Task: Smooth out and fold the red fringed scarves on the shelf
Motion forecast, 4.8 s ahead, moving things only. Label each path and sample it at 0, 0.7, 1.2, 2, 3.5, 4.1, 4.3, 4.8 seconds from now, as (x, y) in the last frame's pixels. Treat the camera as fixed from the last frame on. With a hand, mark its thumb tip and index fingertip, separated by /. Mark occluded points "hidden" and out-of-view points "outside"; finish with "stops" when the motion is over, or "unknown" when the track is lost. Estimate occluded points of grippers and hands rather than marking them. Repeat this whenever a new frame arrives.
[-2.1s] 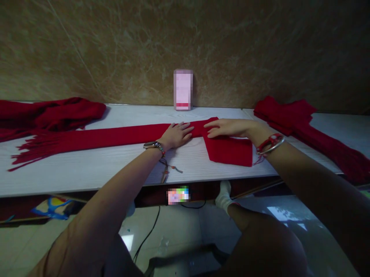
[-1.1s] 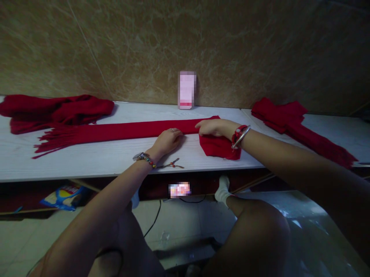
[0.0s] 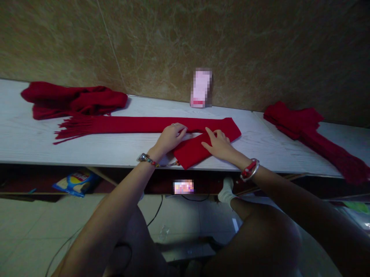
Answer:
red fringed scarf: (195, 125) (194, 125) (193, 125) (198, 120) (200, 121) (200, 121) (198, 121) (181, 121)
left hand: (186, 130)/(187, 133) (201, 147)/(203, 143) (193, 141)/(189, 130) (191, 125)/(190, 120) (190, 132)/(190, 125) (183, 126)/(178, 119) (181, 124)/(177, 118) (133, 118)/(126, 114)
right hand: (202, 143)/(206, 128) (231, 124)/(233, 118) (226, 122)/(230, 115) (228, 117)/(229, 111) (227, 125)/(223, 121) (224, 124)/(221, 119) (204, 126)/(200, 117) (186, 131)/(182, 123)

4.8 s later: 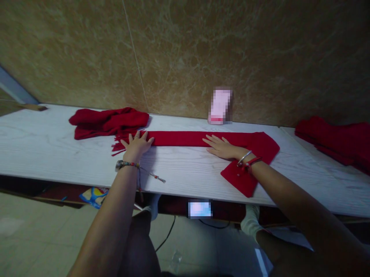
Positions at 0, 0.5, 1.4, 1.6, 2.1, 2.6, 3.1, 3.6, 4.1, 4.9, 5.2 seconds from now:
red fringed scarf: (199, 139) (202, 139) (237, 141) (236, 140) (220, 139) (220, 140) (220, 140) (220, 140) (223, 141) stops
left hand: (153, 137)/(147, 133) (160, 140)/(152, 134) (222, 159)/(224, 142) (219, 161)/(217, 139) (198, 158)/(198, 141) (196, 144)/(191, 127) (198, 154)/(196, 139) (197, 157)/(196, 143) (199, 149)/(200, 140) (202, 148)/(204, 140) (203, 149)/(205, 141)
right hand: (206, 150)/(201, 141) (205, 153)/(200, 140) (239, 171)/(229, 161) (236, 169)/(226, 160) (221, 169)/(212, 160) (218, 167)/(207, 163) (217, 168)/(209, 166) (228, 171)/(221, 174) (241, 177)/(233, 180) (279, 173)/(264, 173) (257, 176)/(244, 176)

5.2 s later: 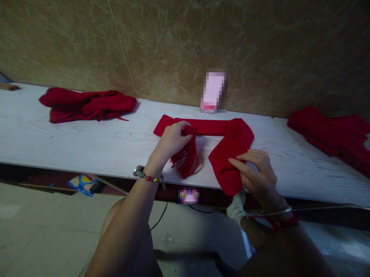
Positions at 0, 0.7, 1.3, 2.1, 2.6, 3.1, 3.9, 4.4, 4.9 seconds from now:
red fringed scarf: (209, 128) (218, 133) (217, 137) (215, 137) (214, 137) (222, 144) (216, 148) (220, 149) (216, 145)
left hand: (189, 136)/(192, 128) (228, 136)/(229, 141) (209, 147)/(203, 148) (204, 146)/(201, 148) (201, 139)/(200, 141) (193, 135)/(193, 137) (188, 127)/(188, 120) (208, 174)/(219, 154) (202, 161)/(214, 157)
right hand: (240, 163)/(226, 163) (238, 148)/(232, 146) (220, 129)/(218, 125) (222, 153)/(224, 148) (227, 148)/(226, 142) unknown

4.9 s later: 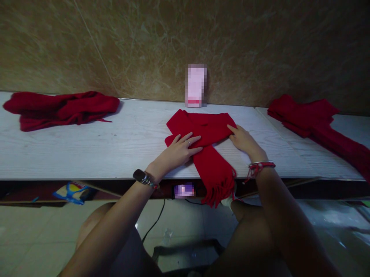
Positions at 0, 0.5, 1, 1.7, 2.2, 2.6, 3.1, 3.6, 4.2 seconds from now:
left hand: (190, 155)/(201, 150) (185, 164)/(201, 155) (186, 162)/(193, 143) (184, 157)/(189, 135) (167, 146)/(184, 136) (175, 133)/(177, 123) (179, 131)/(168, 119) (175, 133)/(170, 118) (180, 132)/(176, 121)
right hand: (230, 135)/(226, 125) (228, 134)/(225, 124) (207, 159)/(204, 147) (194, 167)/(185, 158) (189, 174)/(183, 163) (201, 155)/(195, 146) (207, 148)/(200, 139) (208, 147)/(201, 139) (224, 121)/(225, 115)

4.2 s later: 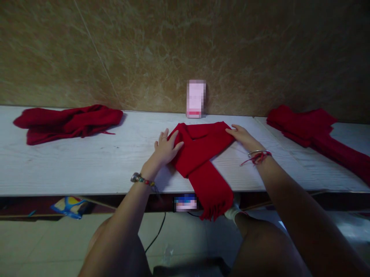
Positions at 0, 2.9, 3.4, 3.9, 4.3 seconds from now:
red fringed scarf: (201, 152) (299, 126) (312, 120) (313, 122) (313, 125)
left hand: (181, 144)/(177, 132) (282, 111)/(279, 107) (308, 142)/(324, 129) (297, 125)/(324, 125) (294, 125)/(319, 122)
right hand: (224, 131)/(225, 126) (334, 112)/(330, 111) (326, 154)/(333, 140) (360, 149)/(339, 142) (360, 158)/(339, 149)

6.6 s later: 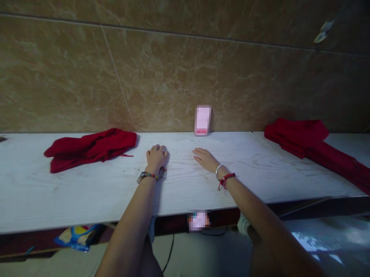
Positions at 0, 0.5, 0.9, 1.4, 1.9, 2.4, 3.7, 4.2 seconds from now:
red fringed scarf: (91, 148) (91, 148) (91, 148) (101, 148) (125, 150) (203, 164) (251, 144) (251, 144)
left hand: (165, 151)/(165, 149) (145, 148)/(136, 138) (122, 142)/(105, 134) (104, 145)/(82, 146) (104, 142)/(82, 135) (180, 144)/(179, 131) (286, 130)/(276, 122) (284, 132)/(278, 132)
right hand: (194, 157)/(191, 152) (195, 156)/(191, 154) (165, 149)/(161, 143) (130, 148)/(123, 144) (159, 149)/(154, 149) (247, 167)/(235, 163) (313, 132)/(312, 131) unknown

